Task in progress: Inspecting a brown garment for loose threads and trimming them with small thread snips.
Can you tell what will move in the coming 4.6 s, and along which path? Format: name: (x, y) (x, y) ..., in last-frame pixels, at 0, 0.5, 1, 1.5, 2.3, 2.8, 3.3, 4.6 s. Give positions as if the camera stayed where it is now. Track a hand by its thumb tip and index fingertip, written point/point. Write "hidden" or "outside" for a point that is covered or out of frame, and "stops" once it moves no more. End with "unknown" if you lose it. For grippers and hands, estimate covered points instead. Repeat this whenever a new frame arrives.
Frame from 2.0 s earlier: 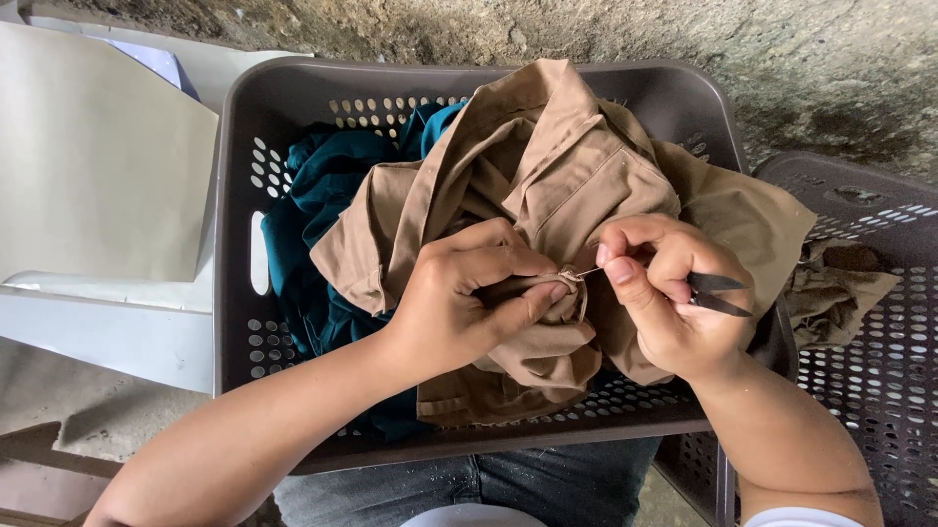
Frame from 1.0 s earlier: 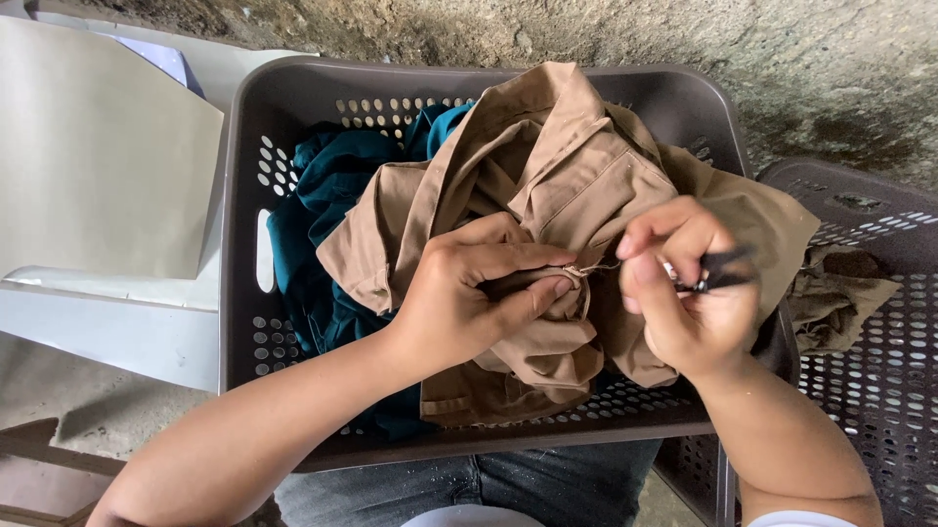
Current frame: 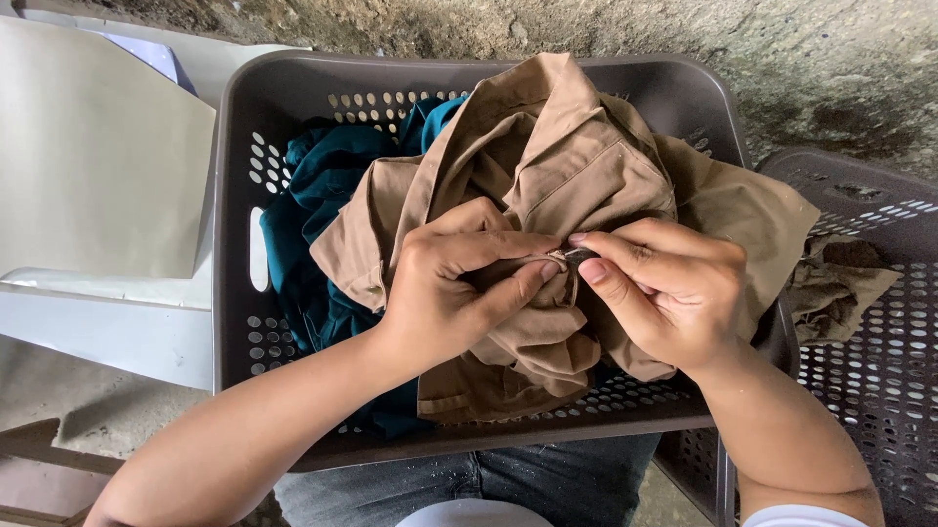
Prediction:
small black thread snips: (586, 258) (587, 257) (583, 260) (584, 263) (575, 260) (574, 259) (574, 258) (652, 272)
left hand: (548, 267)/(552, 234) (552, 272)/(557, 240) (545, 269)/(556, 244) (545, 267)/(553, 245) (551, 275)/(552, 250) (550, 276)/(552, 248) (554, 273)/(554, 252) (556, 281)/(561, 258)
right hand: (588, 260)/(580, 237) (583, 264)/(578, 240) (586, 266)/(578, 243) (590, 266)/(580, 249) (582, 262)/(572, 243) (579, 265)/(571, 240) (585, 266)/(573, 243) (594, 258)/(588, 258)

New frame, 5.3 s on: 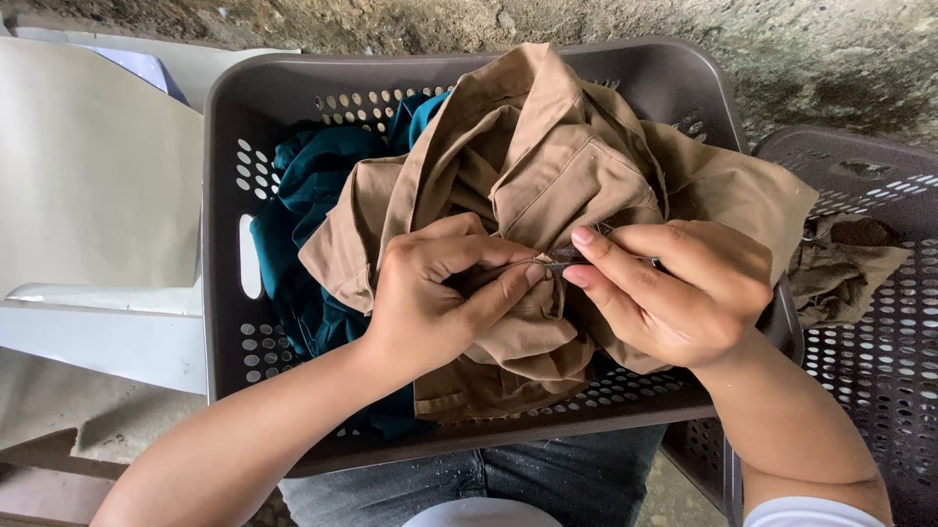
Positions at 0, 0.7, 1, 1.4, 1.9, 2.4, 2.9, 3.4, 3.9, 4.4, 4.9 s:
brown garment: (545, 217) (541, 217) (543, 216) (544, 217) (551, 219) (548, 221) (549, 221) (545, 226) (553, 226) (546, 219) (564, 230)
small black thread snips: (575, 256) (559, 258) (562, 259) (613, 283) (623, 283) (634, 282) (623, 276) (658, 302) (681, 353) (609, 276) (775, 124)
left hand: (534, 270)/(533, 254) (536, 267)/(534, 254) (537, 269)/(538, 253) (534, 268)/(536, 254) (521, 264)/(531, 251) (539, 279)/(538, 244) (528, 277)/(529, 249) (522, 329)/(533, 307) (486, 337)/(528, 338) (521, 264)/(516, 260) (536, 287)/(517, 300)
right hand: (577, 271)/(581, 233) (566, 264)/(572, 239) (572, 268)/(580, 248) (560, 264)/(558, 263) (563, 331)/(567, 259) (584, 279)/(584, 263) (585, 285)/(581, 266) (607, 316)/(627, 310) (630, 335)/(625, 329) (566, 261)/(566, 257) (752, 81)/(750, 75)

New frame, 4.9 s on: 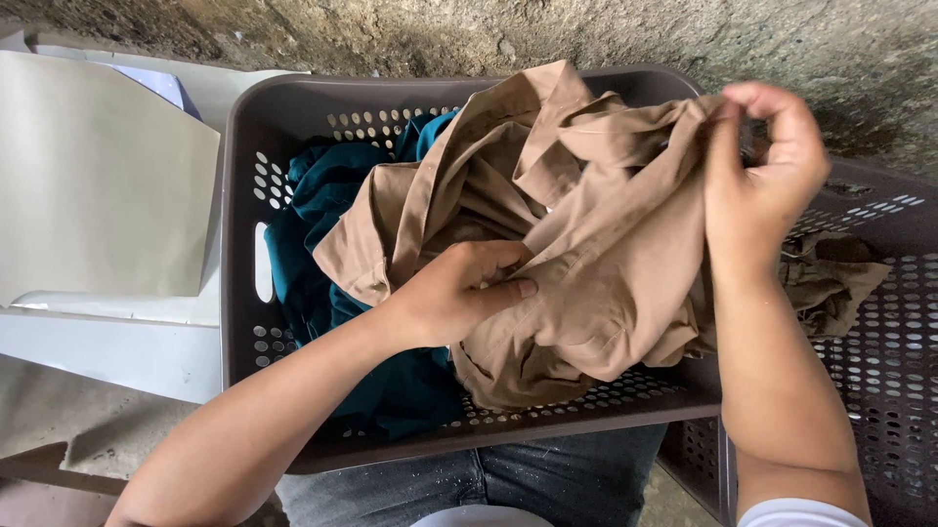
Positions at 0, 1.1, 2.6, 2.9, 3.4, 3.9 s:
brown garment: (564, 234) (567, 230) (548, 218) stops
small black thread snips: (752, 141) (745, 151) (613, 281) (601, 302) stops
left hand: (539, 286)/(521, 299) (533, 289)/(540, 289) (541, 281)/(559, 276) (544, 283)/(566, 294) (532, 289)/(557, 286) (546, 278)/(553, 285)
right hand: (730, 103)/(728, 97) (697, 117)/(744, 69) (562, 250)/(569, 240) (562, 273)/(554, 259) (573, 262)/(574, 259) (568, 271)/(555, 280)

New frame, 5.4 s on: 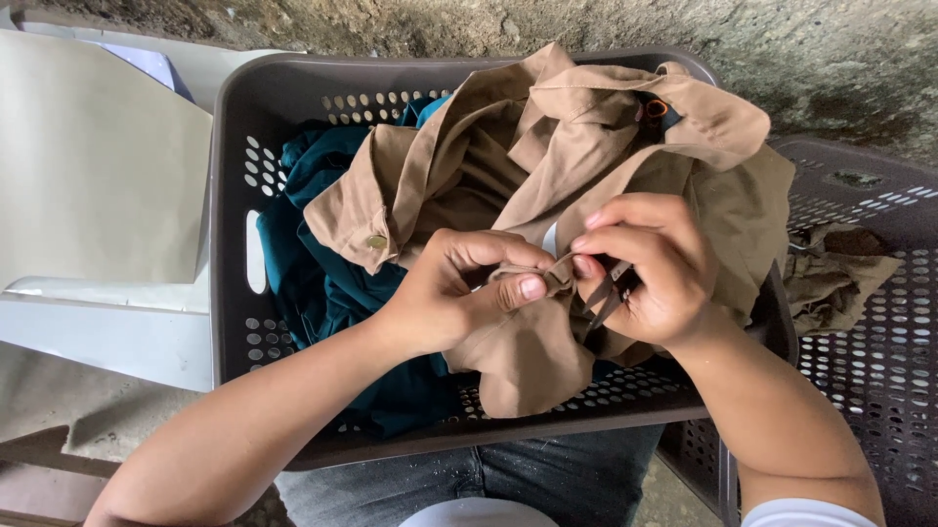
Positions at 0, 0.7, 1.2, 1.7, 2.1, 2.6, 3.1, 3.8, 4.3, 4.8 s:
small black thread snips: (608, 288) (578, 272) (577, 272) (600, 285) (611, 268) (589, 255) (578, 257) (574, 258) (618, 253) (626, 257)
left hand: (550, 284)/(561, 280) (561, 285)/(561, 275) (562, 286)/(562, 276) (557, 278)/(555, 273) (572, 286)/(570, 279) (555, 269)/(554, 271) (557, 269)/(558, 271) (557, 270)/(562, 269) (555, 269)/(557, 267) (557, 281)/(551, 278)
right hand: (578, 252)/(582, 242) (567, 275)/(554, 248) (570, 271)/(559, 255) (546, 300)/(553, 250) (568, 255)/(555, 262) (573, 261)/(573, 223) (567, 260)/(565, 243) (567, 256)/(564, 246) (580, 266)/(570, 233) (580, 245)/(577, 246)

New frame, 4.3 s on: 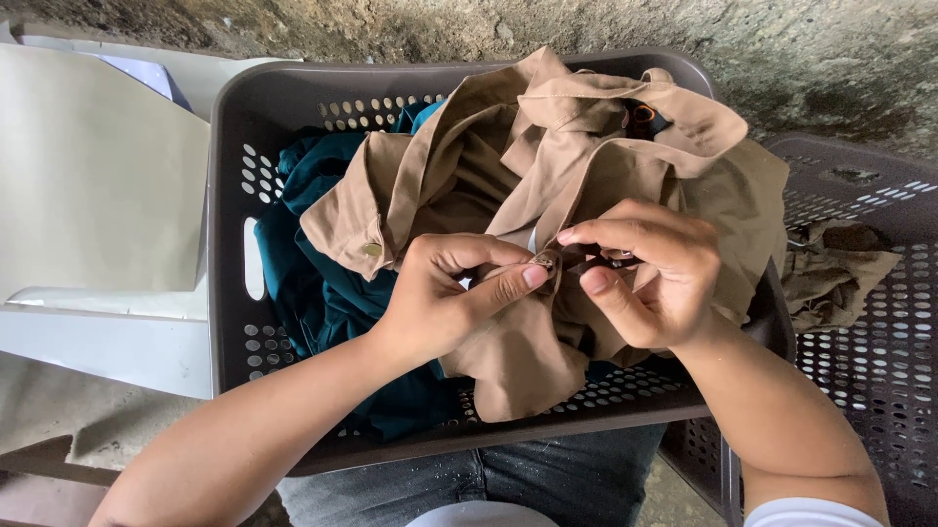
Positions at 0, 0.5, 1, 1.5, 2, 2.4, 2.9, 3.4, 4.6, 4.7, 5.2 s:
small black thread snips: (608, 258) (617, 261) (599, 266) (628, 240) (569, 252) (561, 253) (630, 243) (662, 233) (562, 253) stops
left hand: (547, 274)/(549, 272) (549, 286)/(544, 283) (552, 286)/(545, 283) (545, 262)/(548, 269) (540, 250)/(543, 257) (539, 253)/(544, 256) (541, 260)/(547, 265) (539, 253)/(548, 269) (548, 267)/(543, 269) (548, 268)/(542, 268) (552, 273)/(546, 270)
right hand: (571, 271)/(561, 238) (571, 250)/(568, 251) (555, 264)/(554, 261) (596, 251)/(576, 233) (550, 249)/(542, 230) (552, 246)/(545, 235) (573, 225)/(566, 227) (615, 216)/(604, 216) (561, 245)/(556, 242) (567, 246)/(560, 244) (558, 251)/(552, 249)

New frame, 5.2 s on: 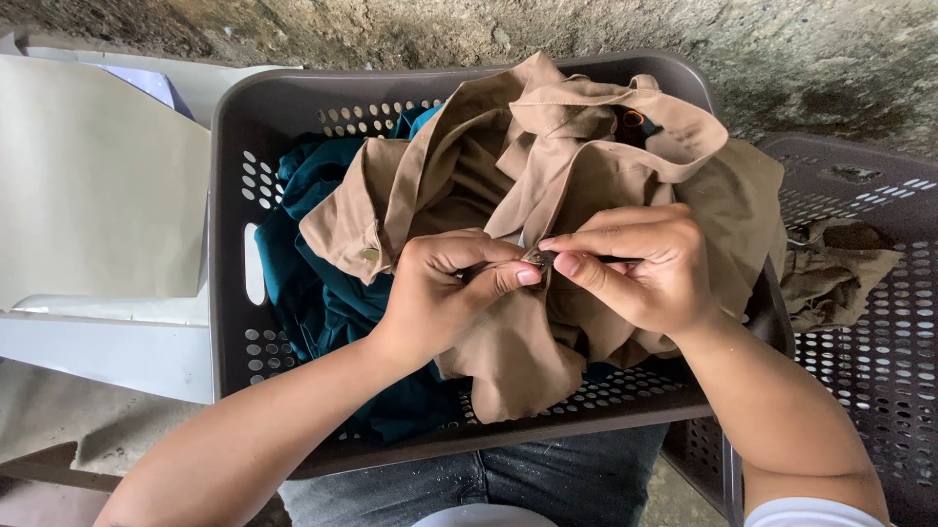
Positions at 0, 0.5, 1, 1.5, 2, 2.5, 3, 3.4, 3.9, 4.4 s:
brown garment: (545, 212) (544, 213) (548, 214) (545, 215) (537, 214) (538, 217) (546, 218) (567, 223) (551, 219) (564, 223)
small black thread snips: (554, 258) (557, 255) (609, 261) (653, 248) (625, 232) (596, 249) (633, 245) (646, 240) (646, 252) (612, 232)
left hand: (546, 273)/(541, 270) (548, 273)/(542, 270) (531, 256)/(538, 260) (531, 275)/(528, 253) (538, 280)/(507, 227) (498, 247)/(494, 241) (536, 296)/(520, 217) (536, 324)/(563, 297) (550, 302)/(539, 252) (531, 322)/(537, 278)
right hand: (552, 251)/(546, 249) (561, 248)/(555, 246) (524, 288)/(586, 275) (570, 251)/(636, 257) (554, 264)/(607, 242) (529, 290)/(586, 264) (552, 291)/(613, 262) (560, 302)/(632, 257) (558, 280)/(627, 266) (536, 303)/(593, 268)

